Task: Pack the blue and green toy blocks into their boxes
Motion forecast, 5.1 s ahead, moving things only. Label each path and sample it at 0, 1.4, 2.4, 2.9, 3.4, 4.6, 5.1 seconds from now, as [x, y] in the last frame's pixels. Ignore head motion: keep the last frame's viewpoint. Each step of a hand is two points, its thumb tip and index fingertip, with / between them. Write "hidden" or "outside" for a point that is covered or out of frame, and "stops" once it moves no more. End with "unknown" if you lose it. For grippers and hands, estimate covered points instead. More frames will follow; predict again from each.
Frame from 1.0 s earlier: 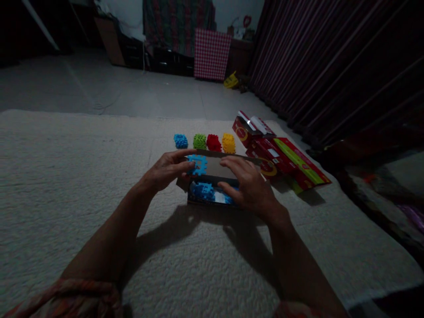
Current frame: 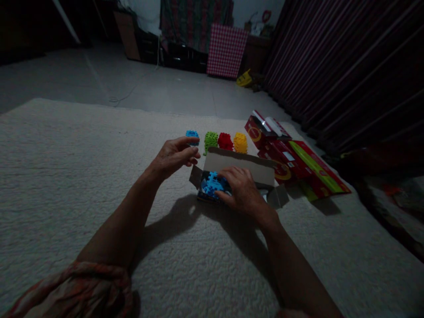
stack of blue toy blocks: [192, 137] [195, 137] [176, 176] [175, 182] [173, 189] [177, 226] [178, 225]
left hand: [200, 149]/[201, 141] [203, 136]/[195, 127] [179, 180]/[176, 166] unknown
right hand: [216, 190]/[215, 179] [244, 161]/[241, 162] [210, 191]/[204, 191] [182, 214]/[175, 207] [172, 209]/[167, 187] unknown

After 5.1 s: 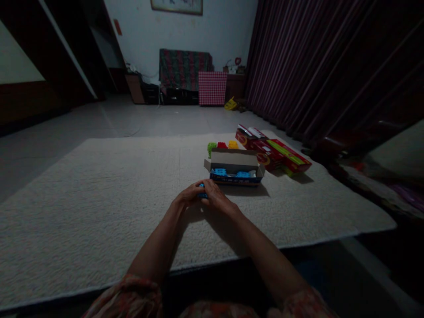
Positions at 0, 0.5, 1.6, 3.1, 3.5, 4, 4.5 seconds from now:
stack of blue toy blocks: [202, 190] [203, 188] [206, 176] [214, 151] [207, 151] [207, 151] [213, 153]
left hand: [211, 192]/[212, 186] [205, 184]/[208, 180] [203, 168]/[207, 171] [215, 147]/[210, 143] [207, 145]/[204, 143] [208, 146]/[204, 144] [216, 149]/[212, 146]
right hand: [204, 199]/[197, 187] [205, 198]/[197, 185] [206, 185]/[201, 167] [221, 160]/[219, 145] [220, 173]/[216, 162] [219, 172]/[215, 161] [216, 160]/[217, 147]

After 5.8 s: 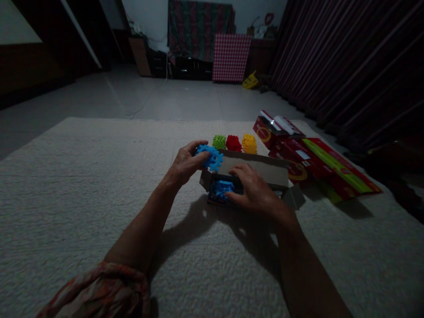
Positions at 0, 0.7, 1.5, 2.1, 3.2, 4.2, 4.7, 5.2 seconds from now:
stack of blue toy blocks: [209, 158] [223, 168] [222, 163] [237, 176] [243, 182] [242, 180] [245, 182] [244, 183]
flat blue toy block: hidden [229, 170] [252, 170] [267, 192] hidden [261, 197] hidden hidden
left hand: [213, 153]/[210, 143] [227, 158]/[228, 154] [222, 157]/[226, 148] [237, 170]/[237, 160] [246, 178]/[246, 168] [243, 176]/[243, 166] [241, 180]/[248, 169] [244, 179]/[246, 170]
right hand: [228, 189]/[226, 174] [225, 179]/[226, 158] [251, 181]/[251, 162] [270, 200]/[266, 183] [252, 182]/[250, 176] [264, 183]/[260, 176] [249, 186]/[248, 171] [254, 185]/[251, 175]

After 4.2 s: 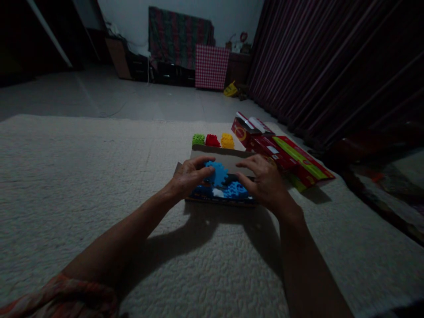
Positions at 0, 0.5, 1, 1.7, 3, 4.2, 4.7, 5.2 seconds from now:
left hand: [216, 168]/[217, 160] [214, 172]/[221, 161] [218, 171]/[220, 163] [218, 172]/[221, 163] [209, 165]/[212, 159] [175, 153]/[178, 150] [185, 162]/[184, 157] [195, 170]/[194, 157]
right hand: [237, 174]/[233, 168] [223, 177]/[221, 164] [226, 176]/[224, 167] [224, 184]/[220, 162] [216, 183]/[212, 168] [265, 161]/[264, 154] [275, 172]/[268, 171] [254, 181]/[263, 166]

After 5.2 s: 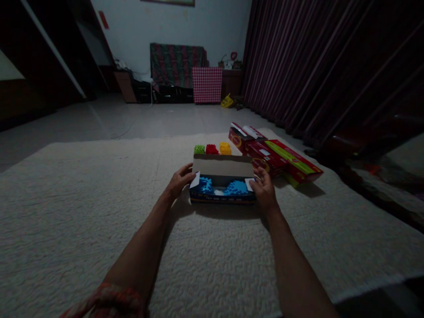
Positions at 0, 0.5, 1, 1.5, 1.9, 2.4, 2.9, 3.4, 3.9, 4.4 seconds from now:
left hand: [197, 174]/[196, 164] [198, 177]/[197, 161] [192, 176]/[197, 170] [197, 178]/[199, 175] [199, 181]/[201, 176] [201, 173]/[201, 175] [199, 175]/[200, 174] [199, 178]/[201, 174] [192, 184]/[196, 172] [194, 185]/[198, 175]
right hand: [249, 180]/[256, 167] [249, 182]/[253, 166] [270, 172]/[255, 172] [252, 178]/[250, 178] [248, 184]/[248, 181] [248, 182]/[246, 181] [247, 185]/[246, 181] [244, 192]/[245, 182] stops

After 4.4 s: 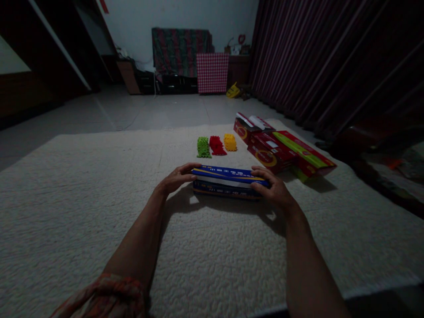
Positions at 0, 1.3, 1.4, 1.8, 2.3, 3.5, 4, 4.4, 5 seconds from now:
right hand: [251, 184]/[250, 175] [253, 186]/[252, 175] [252, 186]/[253, 175] [254, 187]/[253, 178] [253, 187]/[253, 177] [203, 181]/[202, 177] [204, 180]/[203, 177] stops

